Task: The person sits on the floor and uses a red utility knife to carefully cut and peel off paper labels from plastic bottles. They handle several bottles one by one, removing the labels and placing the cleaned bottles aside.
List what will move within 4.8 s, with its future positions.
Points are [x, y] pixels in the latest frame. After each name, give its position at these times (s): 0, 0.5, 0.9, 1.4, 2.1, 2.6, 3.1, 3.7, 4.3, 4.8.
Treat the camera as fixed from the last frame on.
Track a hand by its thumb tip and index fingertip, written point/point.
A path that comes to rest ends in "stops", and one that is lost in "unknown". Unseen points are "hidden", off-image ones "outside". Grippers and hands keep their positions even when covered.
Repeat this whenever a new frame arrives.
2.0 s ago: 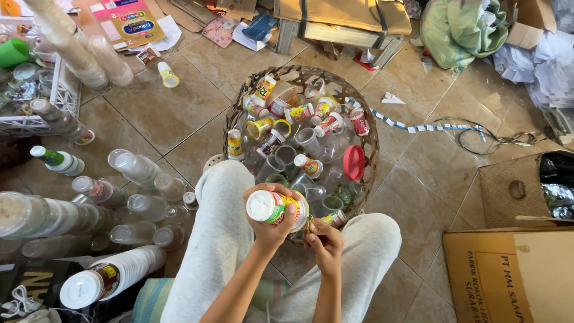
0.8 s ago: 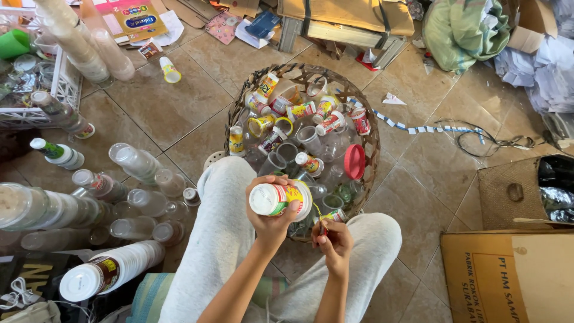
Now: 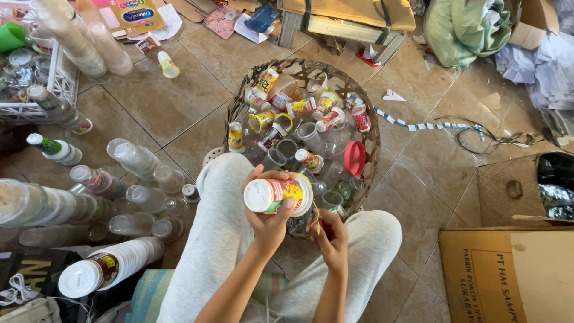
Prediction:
stack of white plastic cups with yellow and red labels: [277, 195] [276, 203] [277, 206] [279, 210] [285, 213] [282, 208] stops
red utility knife: [316, 226] [307, 231] [305, 230] [309, 231] [312, 236] [312, 235] [313, 236] [313, 241] [312, 238] [309, 237]
left hand: [293, 200]/[262, 170] [297, 200]/[264, 184] [293, 199]/[264, 188] [296, 201]/[268, 193] [303, 207]/[279, 195] [297, 203]/[275, 189] [300, 205]/[278, 190] [305, 206]/[284, 190] [302, 204]/[281, 188] [300, 204]/[280, 187]
right hand: [314, 226]/[316, 211] [304, 237]/[310, 237] [300, 236]/[308, 236] [307, 233]/[313, 233] [311, 236]/[316, 235] [309, 236]/[316, 235] [312, 235]/[317, 235] [319, 232]/[319, 227] stops

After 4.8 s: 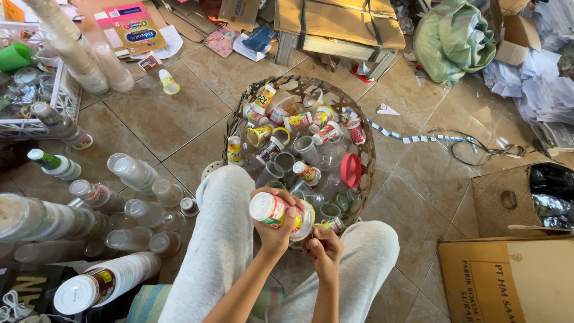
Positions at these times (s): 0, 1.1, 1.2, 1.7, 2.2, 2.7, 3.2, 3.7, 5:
left hand: [295, 210]/[276, 194] [299, 211]/[280, 195] [303, 214]/[286, 198] [305, 220]/[290, 201] [299, 223]/[280, 191] [289, 200]/[264, 184] [293, 207]/[268, 188] [294, 209]/[267, 194] [299, 213]/[274, 198]
right hand: [313, 240]/[313, 236] [314, 240]/[316, 236] [318, 238]/[318, 235] [320, 238]/[324, 241] [313, 239]/[319, 240] [297, 236]/[303, 236] [302, 239]/[306, 236] [304, 241]/[308, 240] [308, 246]/[309, 240]

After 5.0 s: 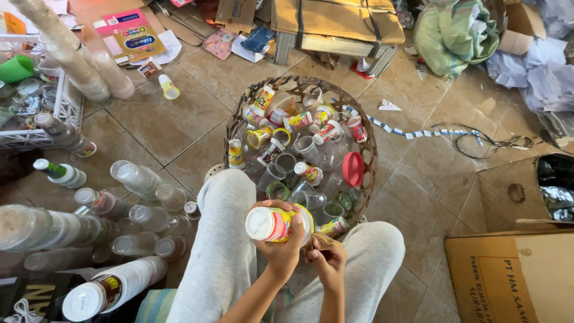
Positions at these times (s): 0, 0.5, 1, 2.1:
stack of white plastic cups with yellow and red labels: [278, 225] [277, 225] [286, 225] [277, 208]
red utility knife: [309, 250] [309, 249] [312, 252] [298, 241]
left hand: [300, 218]/[274, 203] [297, 218]/[270, 203] [304, 221]/[280, 205] [284, 211]/[274, 186]
right hand: [312, 249]/[313, 244] [310, 247]/[314, 245] [317, 243]/[318, 239] [295, 243]/[299, 240]

